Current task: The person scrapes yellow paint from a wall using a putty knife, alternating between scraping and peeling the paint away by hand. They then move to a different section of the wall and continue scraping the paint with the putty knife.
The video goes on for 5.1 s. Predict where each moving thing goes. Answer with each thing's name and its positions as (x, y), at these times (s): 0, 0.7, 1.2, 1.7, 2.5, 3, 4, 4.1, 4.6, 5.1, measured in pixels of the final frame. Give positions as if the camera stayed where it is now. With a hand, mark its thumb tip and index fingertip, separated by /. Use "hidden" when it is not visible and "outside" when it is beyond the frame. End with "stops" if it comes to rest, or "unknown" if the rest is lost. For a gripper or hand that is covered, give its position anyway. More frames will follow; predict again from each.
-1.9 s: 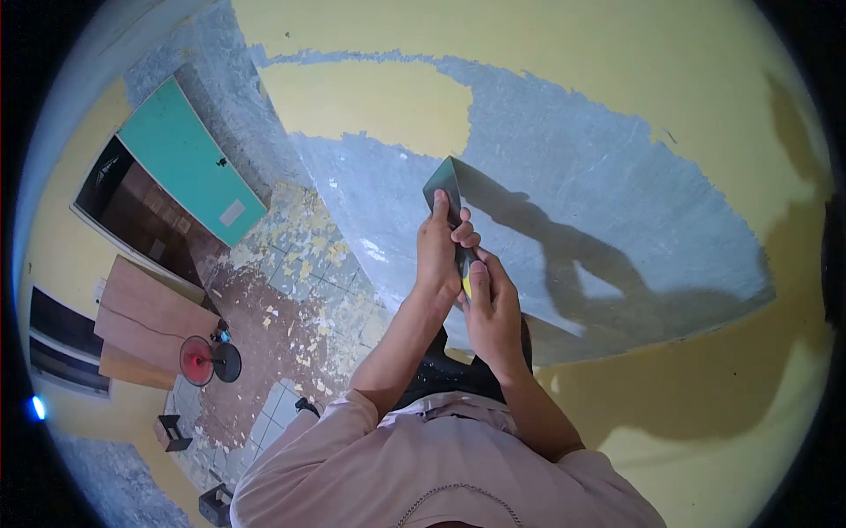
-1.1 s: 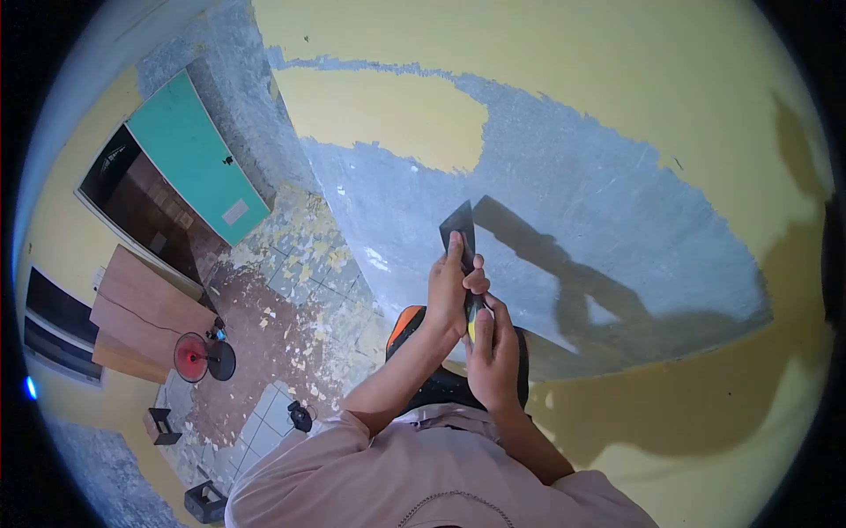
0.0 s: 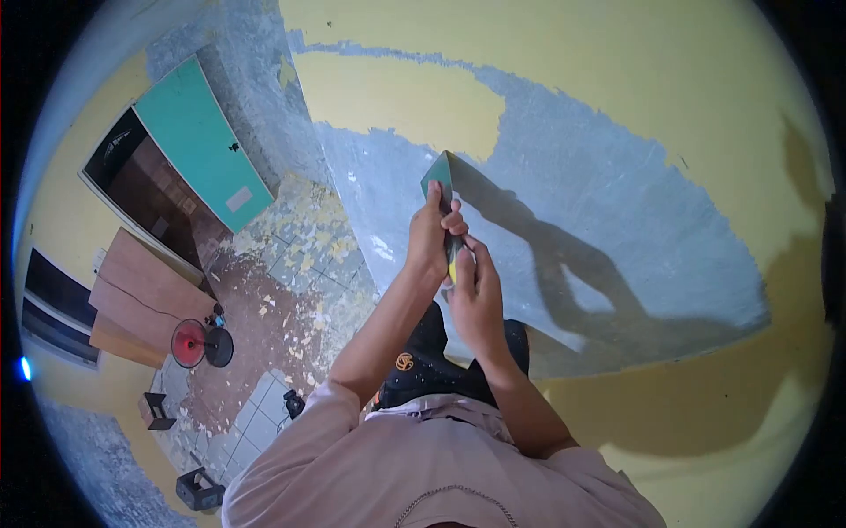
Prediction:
putty knife with grey and yellow handle: (447, 224) (446, 227) (466, 256) (474, 305) (607, 210) (630, 132) (579, 138) (539, 118) (579, 137) (606, 163)
left hand: (431, 184)/(452, 207) (428, 188)/(451, 213) (447, 209)/(469, 234) (456, 262)/(470, 273) (418, 193)/(450, 190) (449, 92)/(435, 47) stops
right hand: (464, 261)/(462, 248) (461, 265)/(458, 251) (473, 285)/(471, 272) (480, 333)/(485, 306) (558, 224)/(576, 214) (557, 32)/(566, 54) (573, 83)/(582, 101) (576, 84)/(588, 101) (624, 81)/(622, 104) (551, 89)/(553, 86)

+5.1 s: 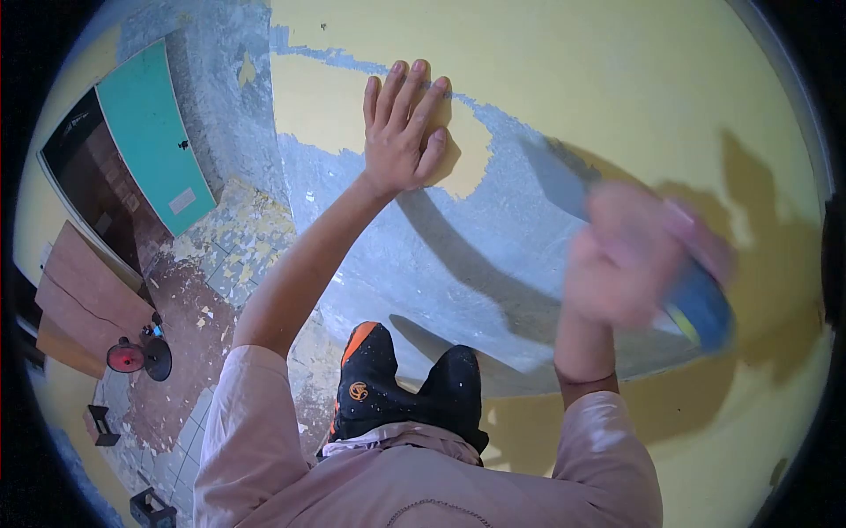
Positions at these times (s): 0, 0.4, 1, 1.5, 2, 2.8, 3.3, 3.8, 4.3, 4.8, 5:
putty knife with grey and yellow handle: (634, 251) (574, 227) (614, 263) (586, 266) (577, 267) (571, 279) (558, 277) (504, 271) (455, 273) (467, 271) (471, 255)
right hand: (594, 169)/(599, 168) (557, 198)/(576, 203) (634, 189)/(630, 219) (506, 169)/(520, 194) (541, 241)/(549, 254) (565, 257)/(576, 271) (527, 262)/(551, 282) (478, 240)/(495, 253) (419, 266)/(439, 276) (419, 264)/(449, 280) (444, 231)/(459, 242)

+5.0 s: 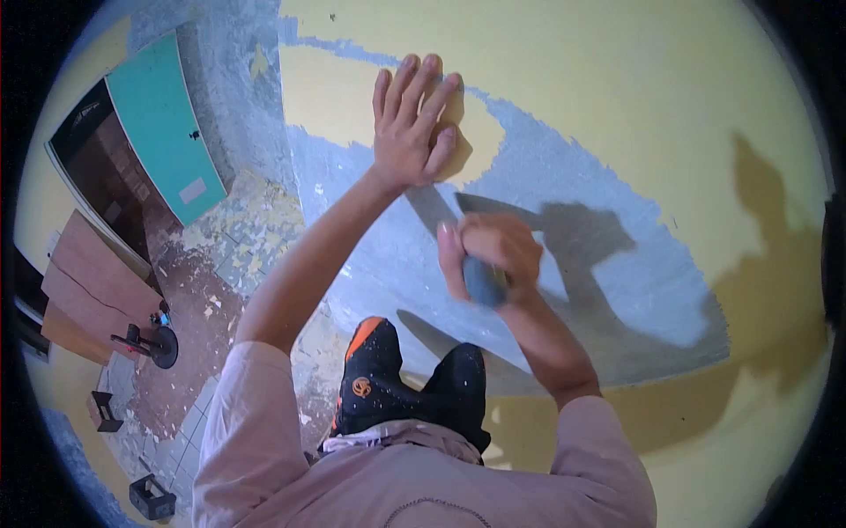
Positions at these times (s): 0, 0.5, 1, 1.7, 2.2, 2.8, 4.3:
putty knife with grey and yellow handle: (480, 256) (472, 253) (482, 259) (613, 217) (541, 235) (457, 287) (518, 398)
left hand: (450, 129)/(453, 78) (448, 126)/(452, 76) (448, 127)/(453, 78) (448, 126)/(452, 76) (447, 127)/(454, 77) (446, 125)/(452, 75) (375, 361)/(369, 349)
right hand: (452, 230)/(467, 242) (441, 240)/(459, 247) (449, 240)/(469, 248) (566, 148)/(568, 164) (520, 202)/(530, 221) (429, 260)/(441, 272) (509, 382)/(508, 393)

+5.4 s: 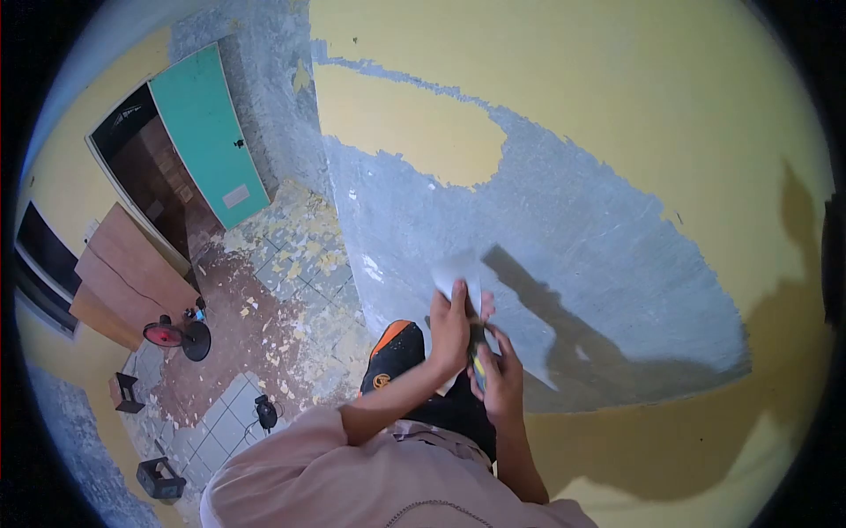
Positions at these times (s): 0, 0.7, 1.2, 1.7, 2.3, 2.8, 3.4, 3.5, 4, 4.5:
putty knife with grey and yellow handle: (472, 321) (452, 277) (432, 244) (423, 249) (464, 317) (489, 284) (476, 293) (485, 300) (464, 344) (518, 343)
left hand: (460, 278)/(468, 282) (440, 226)/(454, 246) (422, 202)/(439, 222) (412, 206)/(426, 226) (449, 278)/(459, 285) (473, 244)/(486, 259) (472, 241)/(485, 266) (478, 242)/(490, 266) (460, 305)/(471, 313) (496, 323)/(510, 324)
right hand: (481, 343)/(482, 324) (448, 300)/(455, 285) (433, 274)/(441, 263) (419, 277)/(430, 262) (469, 339)/(470, 326) (500, 326)/(499, 299) (481, 330)/(477, 310) (489, 331)/(486, 311) (453, 396)/(471, 354) (504, 342)/(518, 337)

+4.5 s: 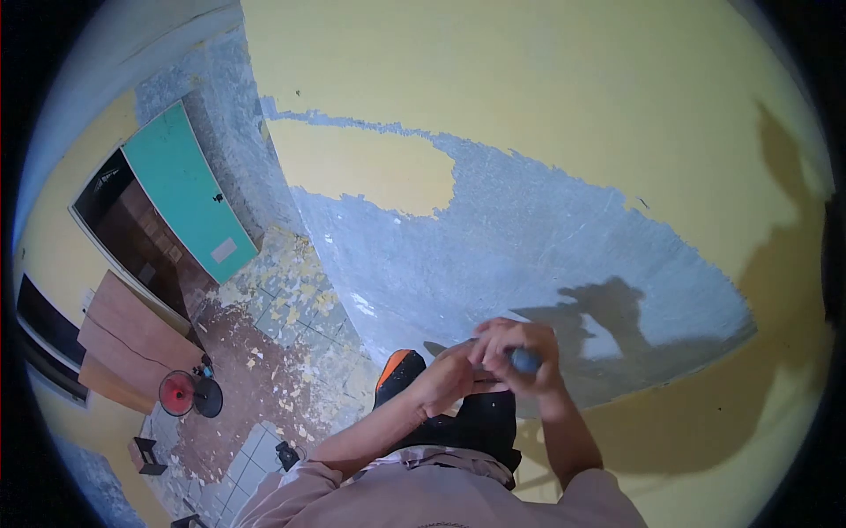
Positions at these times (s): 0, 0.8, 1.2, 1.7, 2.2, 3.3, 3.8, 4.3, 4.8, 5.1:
putty knife with grey and yellow handle: (502, 359) (463, 95) (480, 138) (524, 199) (557, 247) (447, 173) (410, 168) (389, 155) (398, 164) (422, 161)
left hand: (479, 343)/(495, 340) (415, 208)/(394, 172) (399, 293)/(381, 267) (410, 347)/(408, 338) (413, 364)/(412, 355) (411, 269)/(393, 236) (437, 332)/(427, 304) (404, 267)/(377, 234) (401, 271)/(372, 233) (396, 272)/(371, 232)
right hand: (483, 362)/(497, 354) (398, 42)/(438, 93) (375, 89)/(409, 126) (498, 129)/(511, 162) (457, 166)/(485, 199) (463, 104)/(473, 152) (376, 115)/(404, 150) (365, 119)/(381, 138) (376, 122)/(391, 151) (381, 91)/(396, 117)

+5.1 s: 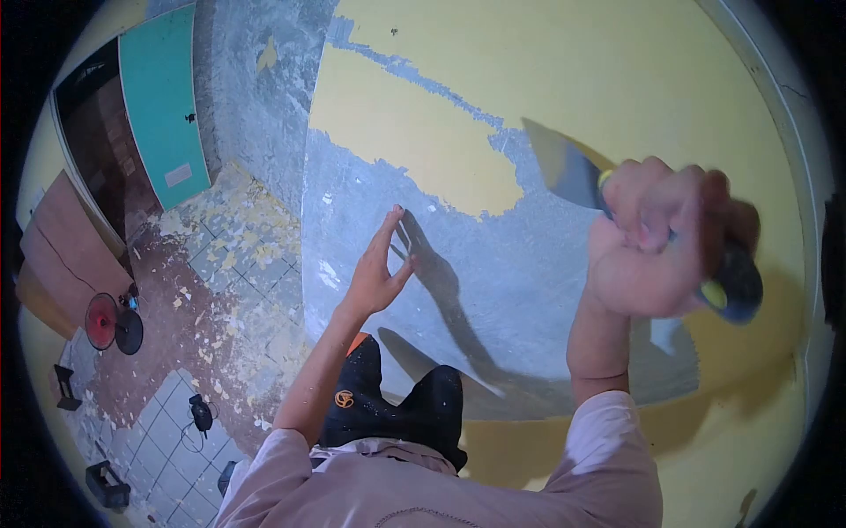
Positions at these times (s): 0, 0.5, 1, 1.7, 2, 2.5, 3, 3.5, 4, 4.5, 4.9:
putty knife with grey and yellow handle: (637, 218) (600, 190) (562, 185) (615, 249) (595, 236) (581, 255) (598, 290) (584, 304) (583, 307) (533, 278) (525, 309)
left hand: (412, 260)/(399, 211) (369, 274)/(355, 243) (381, 285)/(367, 254) (449, 149)/(451, 104) (441, 156)/(453, 113) (441, 157)/(449, 112) (440, 155)/(452, 111) (440, 158)/(450, 112) (437, 150)/(446, 105) (440, 157)/(452, 114) (439, 158)/(451, 114)
right hand: (635, 137)/(619, 159) (541, 92)/(535, 126) (580, 122)/(556, 157) (656, 256)/(646, 270) (590, 210)/(593, 231) (598, 234)/(594, 274) (569, 274)/(578, 298) (575, 316)/(569, 341) (549, 349)/(586, 357) (513, 283)/(537, 301) (483, 326)/(516, 345)

